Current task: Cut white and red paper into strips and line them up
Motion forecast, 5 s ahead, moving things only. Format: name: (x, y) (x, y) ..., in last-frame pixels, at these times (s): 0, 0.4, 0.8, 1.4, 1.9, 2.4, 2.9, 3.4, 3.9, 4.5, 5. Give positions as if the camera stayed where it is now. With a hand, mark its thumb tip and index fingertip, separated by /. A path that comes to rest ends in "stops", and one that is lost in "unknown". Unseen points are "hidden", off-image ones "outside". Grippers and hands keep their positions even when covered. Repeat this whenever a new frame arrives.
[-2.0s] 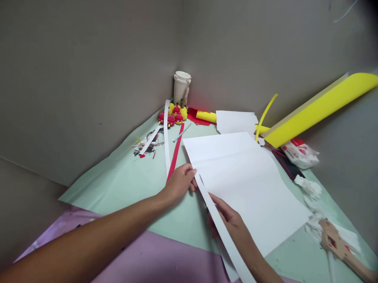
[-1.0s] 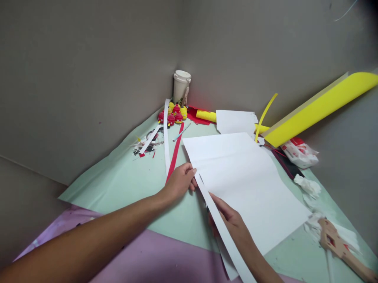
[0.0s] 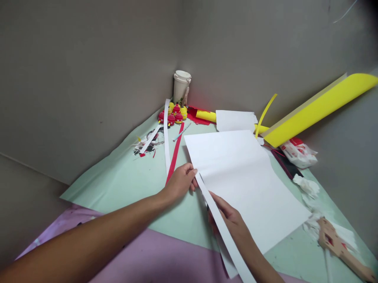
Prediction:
scissors with dark and red handles: (208, 208) (207, 206) (207, 204) (205, 204) (206, 204) (206, 203) (206, 203) (205, 204) (205, 202) stops

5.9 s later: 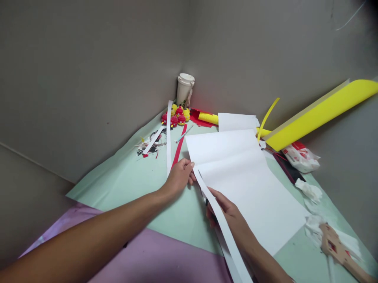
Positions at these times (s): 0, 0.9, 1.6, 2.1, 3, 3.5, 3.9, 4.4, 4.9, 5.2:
scissors with dark and red handles: (207, 202) (206, 198) (207, 198) (206, 196) (206, 196) (206, 195) (206, 194) (205, 193) stops
right hand: (209, 202)/(204, 187) (209, 196)/(202, 183) (208, 200)/(201, 184) (208, 199)/(202, 182) (209, 196)/(202, 181) (208, 199)/(202, 181) (209, 195)/(203, 181) (208, 191)/(201, 180) (207, 188)/(200, 178) (207, 187)/(200, 178)

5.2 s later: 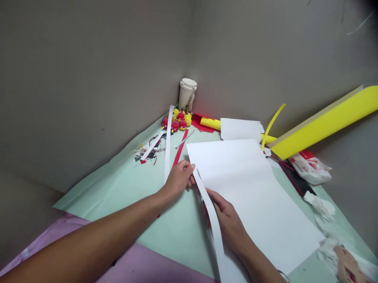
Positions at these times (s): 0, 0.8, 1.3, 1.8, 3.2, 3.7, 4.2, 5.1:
right hand: (206, 199)/(199, 188) (206, 195)/(200, 189) (206, 196)/(200, 189) (206, 195)/(200, 188) (206, 194)/(200, 188) (206, 195)/(200, 188) (205, 195)/(200, 188) (204, 191)/(198, 184)

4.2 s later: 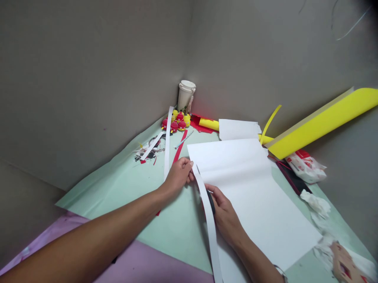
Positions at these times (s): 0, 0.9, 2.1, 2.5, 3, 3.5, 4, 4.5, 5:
scissors with dark and red handles: (210, 200) (209, 198) (208, 196) (208, 196) (208, 195) (208, 196) (208, 195) (208, 195) (207, 192)
right hand: (205, 193)/(199, 187) (203, 189)/(198, 183) (203, 188)/(198, 181) (203, 189)/(198, 182) (203, 188)/(198, 181) (203, 188)/(198, 181) (203, 187)/(198, 181) (202, 188)/(197, 180) (201, 185)/(196, 178)

